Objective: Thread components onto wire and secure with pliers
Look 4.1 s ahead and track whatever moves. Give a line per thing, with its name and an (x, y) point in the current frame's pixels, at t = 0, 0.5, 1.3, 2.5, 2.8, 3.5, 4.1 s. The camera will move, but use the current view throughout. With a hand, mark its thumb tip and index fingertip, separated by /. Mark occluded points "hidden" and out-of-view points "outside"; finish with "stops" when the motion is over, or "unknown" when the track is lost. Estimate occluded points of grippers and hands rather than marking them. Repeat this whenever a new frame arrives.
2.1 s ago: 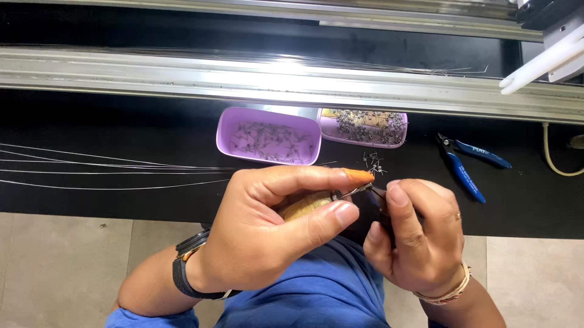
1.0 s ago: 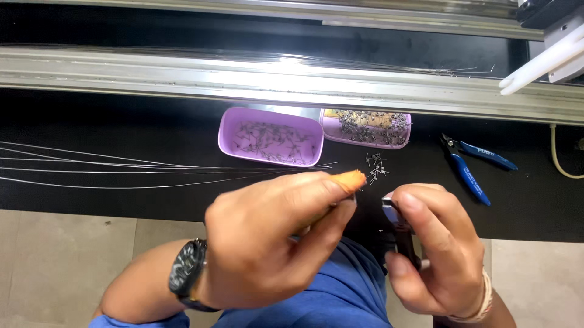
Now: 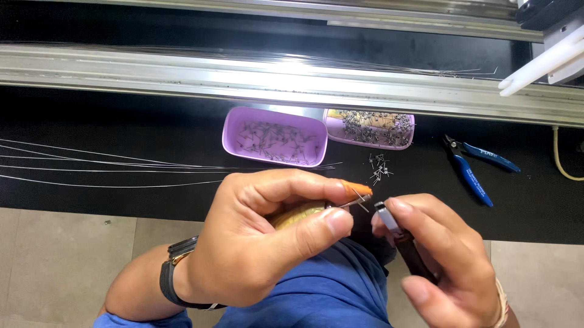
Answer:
black-handled flat-nose pliers: (402, 239) (387, 240) (393, 252) (374, 219) (364, 218) (404, 178) (399, 183)
wooden-handled awl tool: (306, 214) (300, 210) hidden (268, 188) (271, 191) (256, 166) (302, 197)
small coiled wire component: (362, 200) (368, 205) (287, 262) (320, 175) (326, 178) hidden hidden
left hand: (343, 223)/(355, 195) (351, 217)/(352, 206) (290, 271)/(292, 249) (310, 198)/(318, 176) (315, 199)/(322, 177) (272, 154)/(279, 122) (321, 193)/(331, 163)
right hand: (410, 281)/(395, 206) (394, 261)/(384, 213) (406, 267)/(364, 256) (375, 241)/(364, 183) (369, 239)/(355, 187) (402, 179)/(395, 173) (403, 188)/(388, 174)

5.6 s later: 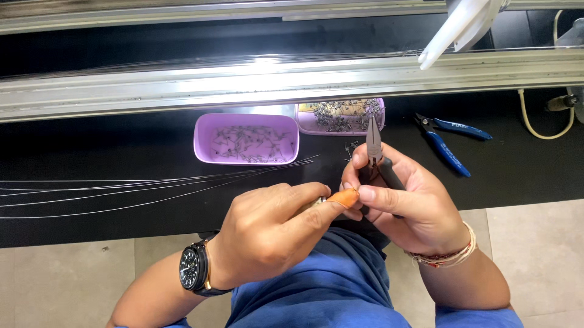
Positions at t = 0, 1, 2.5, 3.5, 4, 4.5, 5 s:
black-handled flat-nose pliers: (376, 164) (364, 194) (374, 219) (359, 211) (374, 217) (358, 223) (380, 231)
wooden-handled awl tool: (315, 204) (272, 186) (273, 209) (287, 201) (271, 204) (264, 201) (247, 215)
small coiled wire component: (359, 193) hidden (336, 189) (333, 170) (326, 181) (332, 189) (289, 201)
left hand: (330, 207)/(350, 196) (309, 190)/(318, 155) (315, 216)/(322, 186) (305, 207)/(323, 186) (308, 209)/(318, 180) (315, 204)/(313, 187) (299, 222)/(282, 193)
right hand: (364, 192)/(359, 168) (359, 221)/(371, 165) (382, 246)/(367, 186) (354, 228)/(365, 184) (382, 256)/(366, 182) (366, 244)/(353, 193) (384, 256)/(371, 204)

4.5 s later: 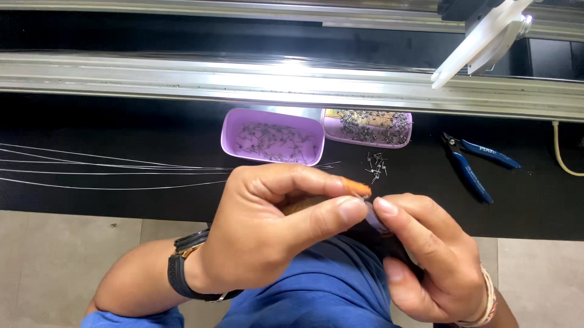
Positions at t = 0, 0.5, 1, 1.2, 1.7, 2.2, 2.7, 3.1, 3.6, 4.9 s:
black-handled flat-nose pliers: (387, 237) (411, 249) (362, 268) (354, 262) (358, 248) (414, 174) (398, 170) (443, 187) (431, 186) (405, 215)
wooden-handled awl tool: (303, 205) (286, 217) (270, 227) (264, 231) (249, 241) (245, 170) (301, 204) (330, 207) (371, 212) (322, 195)
small coiled wire component: (368, 200) (331, 209) (270, 290) (279, 288) (287, 258) hidden hidden hidden hidden hidden
small coiled wire component: hidden hidden hidden hidden hidden hidden hidden (416, 210) (413, 201) (384, 177)
left hand: (356, 214)/(355, 197) (338, 231)/(326, 199) (265, 297)/(273, 272) (266, 298)/(274, 275) (291, 269)/(289, 237) (263, 152)/(268, 131) (323, 197)/(329, 171) (385, 229)/(402, 218) (386, 222)/(411, 203) (363, 204)/(372, 173)
right hand: (392, 260)/(385, 207) (411, 274)/(407, 221) (342, 262)/(329, 269) (340, 258)/(323, 266) (377, 266)/(359, 233) (414, 179)/(405, 168) (399, 177)/(393, 160) (423, 210)/(425, 182) (414, 201)/(412, 177) (401, 241)/(416, 184)

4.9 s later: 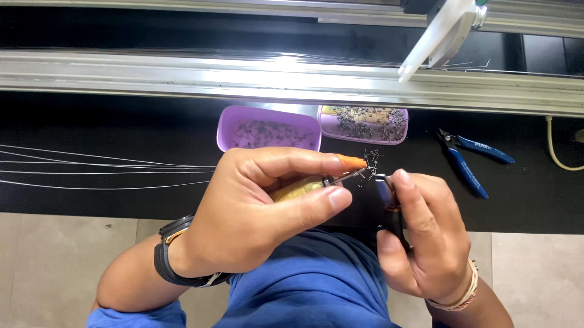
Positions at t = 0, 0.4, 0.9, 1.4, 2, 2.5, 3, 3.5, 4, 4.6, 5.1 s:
black-handled flat-nose pliers: (391, 210) (387, 218) (388, 223) (402, 228) (382, 232) (379, 234) (403, 234) (378, 271) (351, 270) (445, 173) (382, 173)
wooden-handled awl tool: (303, 190) (304, 194) (307, 200) (307, 211) (323, 204) (300, 211) (290, 214) hidden hidden hidden (264, 184)
small coiled wire component: (363, 171) (362, 180) (364, 188) (364, 180) (363, 185) (358, 202) (343, 205) (276, 284) (279, 292) hidden hidden
left hand: (343, 198)/(352, 168) (345, 205)/(352, 174) (347, 212)/(354, 185) (349, 205)/(350, 181) (330, 230)/(357, 202) (346, 219)/(353, 198) (344, 234)/(340, 199) (274, 289)/(285, 266) (266, 303)/(274, 279) (261, 160)/(257, 143) (281, 170)/(283, 147)
right hand: (387, 235)/(402, 179) (388, 238)/(379, 184) (391, 248)/(386, 189) (398, 266)/(401, 195) (380, 257)/(384, 200) (386, 262)/(381, 208) (403, 268)/(396, 207) (380, 283)/(350, 273) (340, 267)/(315, 273) (436, 177)/(439, 160) (381, 177)/(375, 164)

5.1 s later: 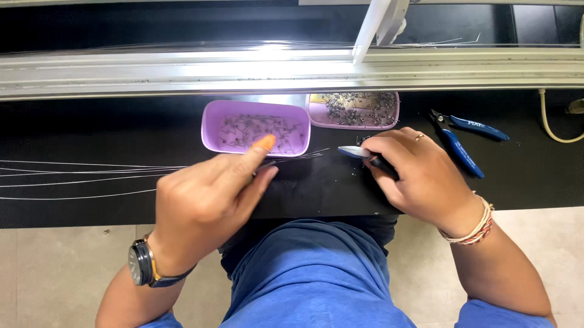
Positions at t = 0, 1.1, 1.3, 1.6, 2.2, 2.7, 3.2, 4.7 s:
black-handled flat-nose pliers: (374, 159) (420, 162) (416, 165) (404, 170) (384, 203) (396, 216) (395, 221) (380, 233)
wooden-handled awl tool: (251, 179) (349, 199) (352, 200) (335, 196) (297, 187) (291, 196) (298, 208) (288, 216)
small coiled wire component: hidden (397, 182) (398, 183) hidden hidden hidden (361, 190) (357, 212)
left hand: (268, 164)/(268, 140) (360, 205)/(389, 188) (364, 207)/(396, 188) (369, 208)/(389, 189) (338, 197)/(349, 164) (334, 205)/(342, 177) (345, 214)/(353, 184) (338, 225)/(338, 208)
right hand: (373, 163)/(366, 151) (403, 184)/(400, 156) (399, 185)/(396, 162) (407, 190)/(382, 163) (378, 224)/(390, 170) (397, 246)/(391, 179) (398, 246)/(385, 186) (397, 254)/(371, 207)

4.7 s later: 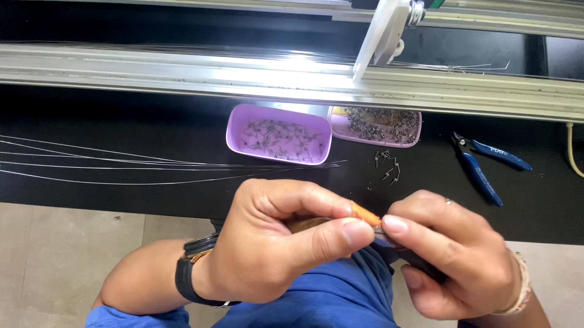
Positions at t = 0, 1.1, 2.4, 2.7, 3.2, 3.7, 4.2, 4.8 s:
black-handled flat-nose pliers: (397, 251) (367, 262) (376, 208) (485, 181) (496, 181) (458, 260) (446, 255) (448, 198)
wooden-handled awl tool: (310, 224) hidden (290, 184) (298, 183) (330, 198) hidden hidden hidden
blue-handled flush cutters: (482, 159) (482, 159) (482, 159) (482, 159) (480, 183) (449, 221) (437, 219) (445, 173)
small coiled wire component: (377, 228) (295, 279) (351, 167) (352, 171) (380, 189) (396, 214) (391, 217) hidden
left hand: (359, 238)/(360, 222) (288, 292)/(289, 266) (338, 190)/(346, 166) (345, 190)/(352, 169) (370, 195)/(375, 186) (389, 216)/(388, 208) (383, 221)/(385, 208) (368, 183)/(368, 178)
right hand: (412, 274)/(390, 224) (352, 257)/(335, 262) (371, 235)/(372, 175) (481, 177)/(478, 163) (476, 196)/(497, 173) (462, 250)/(468, 230) (449, 223)/(455, 228) (441, 196)/(460, 177)

